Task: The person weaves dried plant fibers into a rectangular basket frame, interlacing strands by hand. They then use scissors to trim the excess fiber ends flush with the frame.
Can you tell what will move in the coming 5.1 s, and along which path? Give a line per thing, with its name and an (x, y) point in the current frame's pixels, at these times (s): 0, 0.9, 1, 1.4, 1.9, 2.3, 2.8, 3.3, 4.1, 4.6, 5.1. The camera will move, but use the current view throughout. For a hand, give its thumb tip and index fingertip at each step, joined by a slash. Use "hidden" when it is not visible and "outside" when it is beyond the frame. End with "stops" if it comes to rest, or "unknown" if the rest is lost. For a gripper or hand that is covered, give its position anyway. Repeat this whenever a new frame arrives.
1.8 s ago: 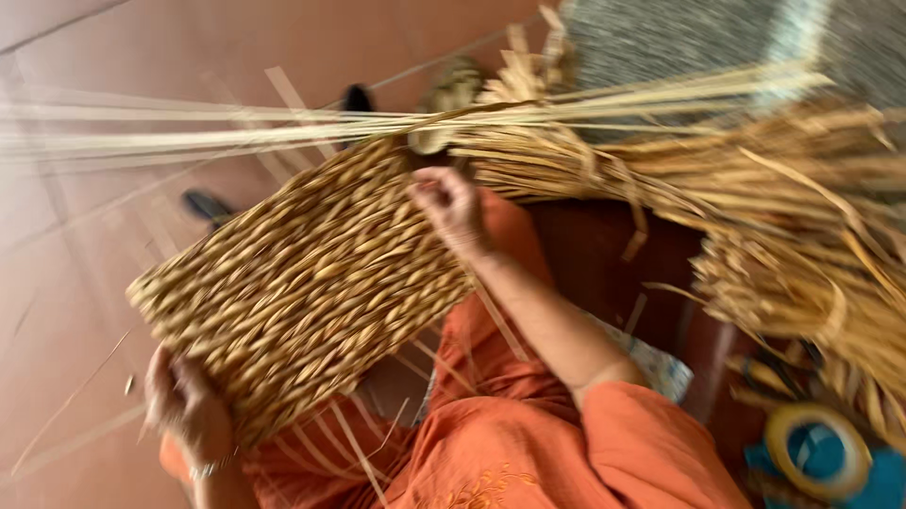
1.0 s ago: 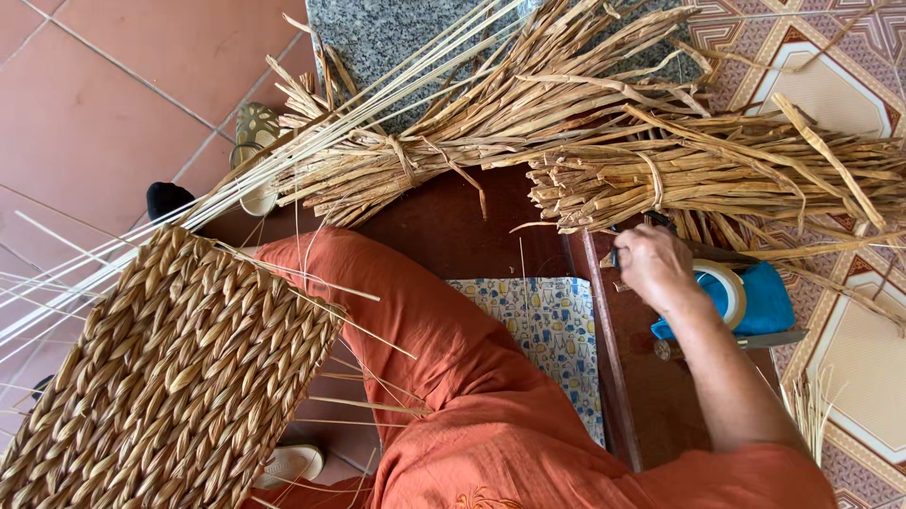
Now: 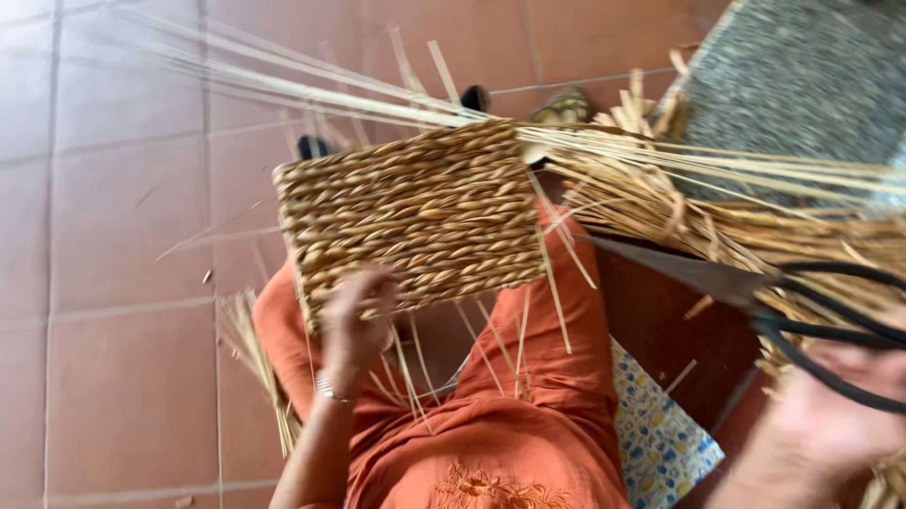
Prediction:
woven rectangular basket with yellow frame: (411, 223) (420, 237) (420, 237) (427, 235) (428, 233) (435, 235) (441, 232) (443, 234) (436, 246) stops
large black scissors: (757, 293) (463, 348) (472, 330) (501, 290) (493, 293) (498, 284) (464, 283) (460, 286) (402, 266) (401, 266) (403, 273)
left hand: (392, 284)/(393, 269) (441, 354)/(451, 340) (427, 345)/(428, 328) (385, 295)/(391, 276) (383, 297)/(386, 286) (310, 290)/(311, 281) (359, 292)/(359, 286) (364, 281)/(359, 284) (304, 262)/(296, 266) (306, 261)/(295, 267) (297, 262)/(293, 269)
right hand: outside (486, 372)/(476, 324) (493, 364)/(486, 310) (528, 321)/(508, 270) (523, 313)/(493, 271) (521, 313)/(503, 260) (494, 301)/(466, 262) (493, 303)/(462, 266) (429, 293)/(404, 246) (436, 287)/(402, 246) (436, 290)/(404, 254)

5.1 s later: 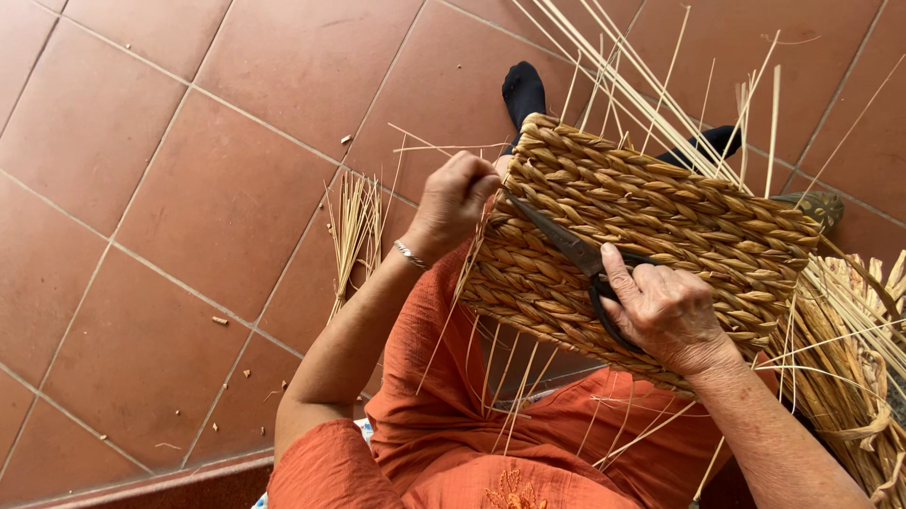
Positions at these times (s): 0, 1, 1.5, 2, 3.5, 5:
large black scissors: (587, 259) (613, 233) (599, 231) (721, 275) (709, 296) (756, 351)
left hand: (496, 179)/(486, 183) (525, 149)/(517, 155) (518, 146)/(514, 154) (559, 153)/(573, 144) (610, 161)/(606, 168) (711, 291)/(701, 294)
right hand: (606, 296)/(607, 244) (619, 273)/(635, 221) (608, 273)/(623, 220) (698, 318)/(745, 267) (698, 331)/(730, 285) (748, 381)/(779, 332)

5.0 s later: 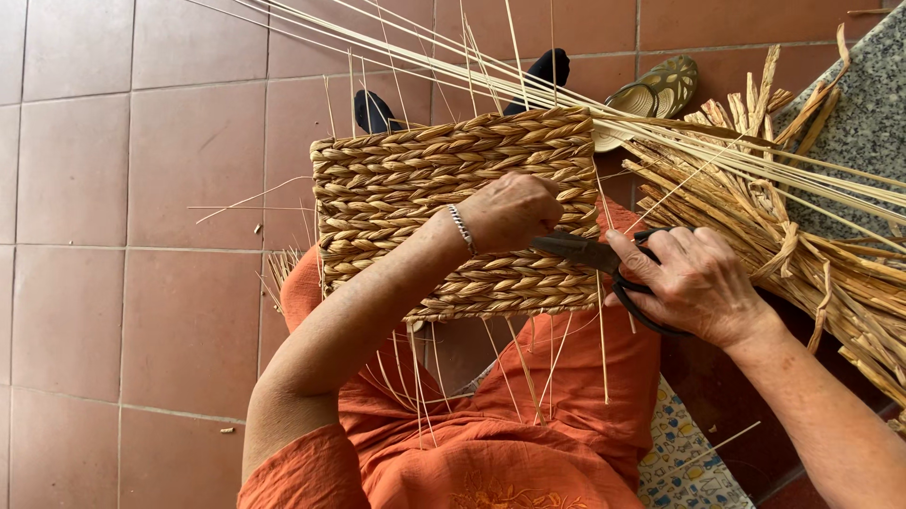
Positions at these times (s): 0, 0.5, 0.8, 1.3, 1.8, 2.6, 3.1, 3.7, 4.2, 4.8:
woven rectangular basket with yellow frame: (456, 216) (458, 222) (458, 222) (458, 222) (458, 222) (450, 227) (450, 224) (444, 218) (444, 218) (440, 238)
large black scissors: (604, 257) (618, 270) (682, 269) (654, 294) (653, 297) (766, 262) (627, 254) (668, 239) (679, 233) (647, 208)
left hand: (549, 223)/(542, 231) (540, 200)/(537, 204) (454, 183)/(458, 173) (446, 269)/(441, 279) (448, 297)/(440, 295) (507, 203)/(508, 201) (509, 199)/(513, 195) (454, 187)/(460, 184) (323, 211)/(343, 209) (519, 123)/(518, 123)
right hand: (619, 287)/(606, 233) (623, 310)/(626, 241) (673, 323)/(698, 253) (650, 341)/(672, 275) (643, 345)/(668, 281) (762, 330)/(748, 252) (625, 303)/(643, 234) (654, 286)/(680, 225) (660, 276)/(695, 217) (635, 256)/(667, 196)

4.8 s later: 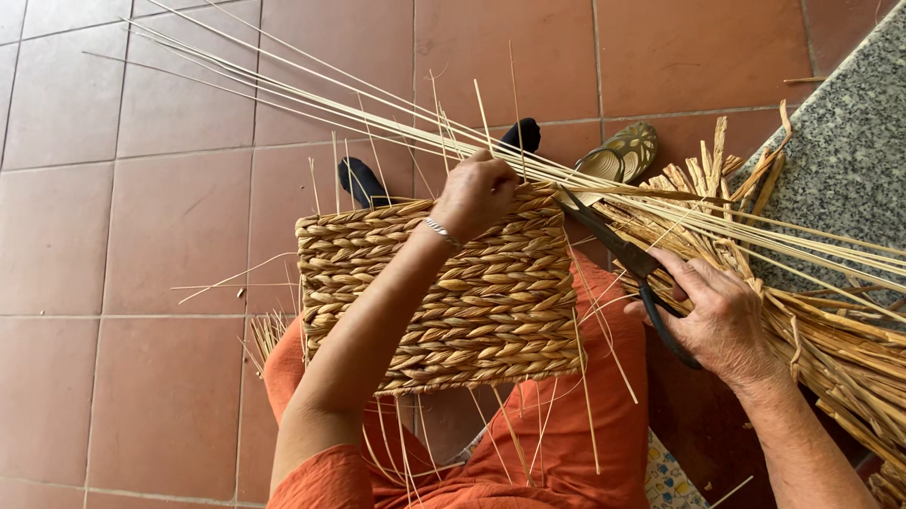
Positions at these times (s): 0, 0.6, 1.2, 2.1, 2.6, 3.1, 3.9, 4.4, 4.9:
woven rectangular basket with yellow frame: (439, 293) (440, 300) (436, 297) (449, 294) (449, 294) (430, 311) (428, 272) (447, 299) (448, 342)
large black scissors: (637, 262) (609, 248) (589, 239) (625, 246) (663, 241) (601, 217) (692, 263) (647, 291) (677, 473)
left hand: (510, 184)/(509, 183) (517, 177)/(515, 187) (520, 160)/(519, 164) (394, 228)/(403, 229) (259, 292)/(245, 315) (298, 299)/(301, 301) (298, 335)/(295, 298) (357, 347)/(354, 329) (304, 454)/(301, 450)
right hand: (630, 308)/(655, 250) (611, 284)/(625, 232) (591, 277)/(603, 222) (623, 286)/(643, 231) (652, 266)/(650, 225) (605, 214)/(597, 224) (612, 298)/(623, 254) (633, 312)/(632, 299) outside/(686, 461)

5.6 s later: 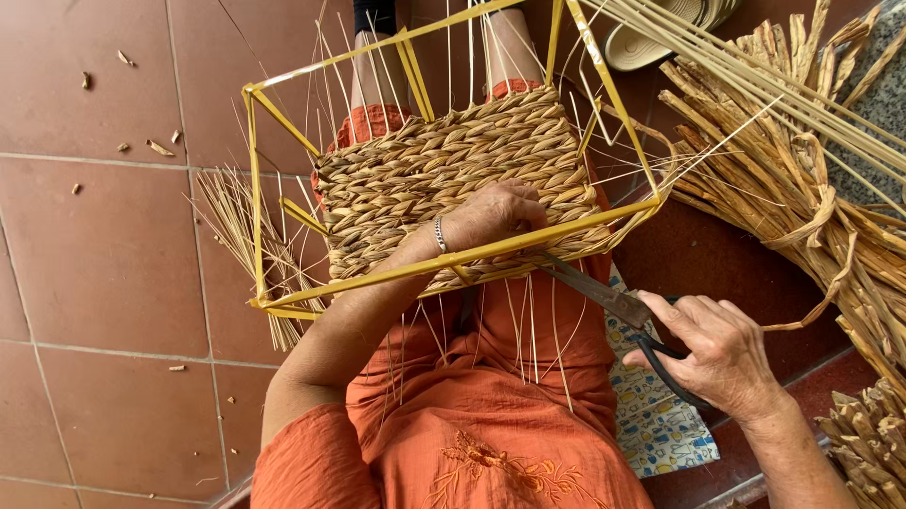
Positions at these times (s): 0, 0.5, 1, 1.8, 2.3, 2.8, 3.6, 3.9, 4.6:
large black scissors: (631, 311) (608, 300) (607, 298) (635, 302) (565, 285) (532, 277) (569, 278) (556, 273) (601, 307)
left hand: (538, 235)/(545, 229) (533, 241)/(532, 234) (534, 241)/(535, 230) (461, 242)/(463, 232) (459, 234)/(454, 227) (455, 235)/(450, 232) (468, 232)/(461, 226) (472, 232)/(461, 229) (493, 208)/(506, 201)
right hand: (627, 362)/(645, 292) (610, 339)/(627, 282) (603, 340)/(625, 279) (630, 344)/(654, 280) (566, 334)/(578, 265) (540, 319)/(544, 253) (568, 328)/(583, 256) (568, 310)/(575, 250) (639, 323)/(575, 311)

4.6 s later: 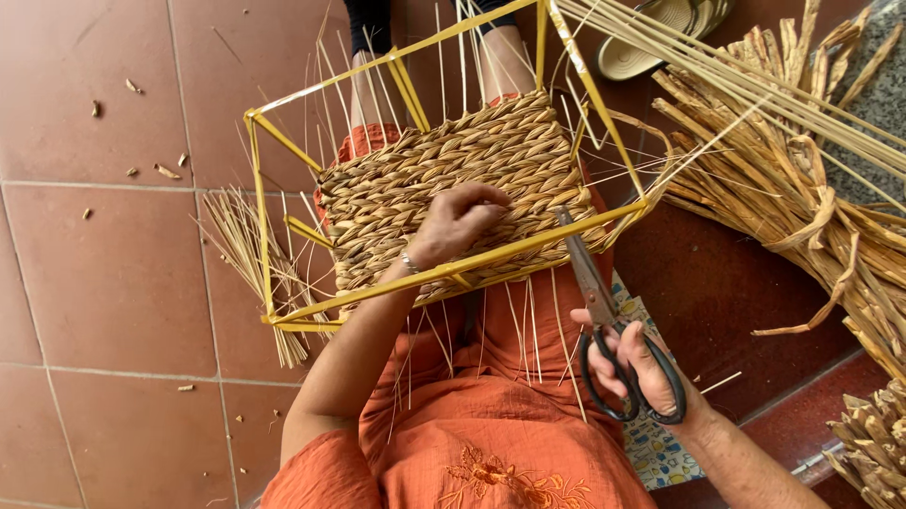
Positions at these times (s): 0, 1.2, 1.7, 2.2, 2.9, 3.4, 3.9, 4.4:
woven rectangular basket with yellow frame: (456, 201) (456, 201) (457, 195) (454, 197) (454, 197) (448, 212) stops
large black scissors: (603, 310) (609, 312) (600, 291) (614, 298) (595, 295) (526, 263) (499, 254) (509, 245)
left hand: (494, 212)/(508, 205) (510, 213)/(508, 210) (491, 262)/(494, 252) (490, 263)/(495, 239) (485, 252)/(486, 236) (408, 219)/(395, 204) (411, 207)/(405, 210) (398, 198)/(399, 205)
right hand: (640, 326)/(577, 313) (598, 356)/(621, 288) (619, 340)/(601, 285) (626, 355)/(610, 286) (623, 344)/(596, 287) (540, 326)/(549, 246) (521, 283)/(510, 235) (517, 283)/(518, 229)

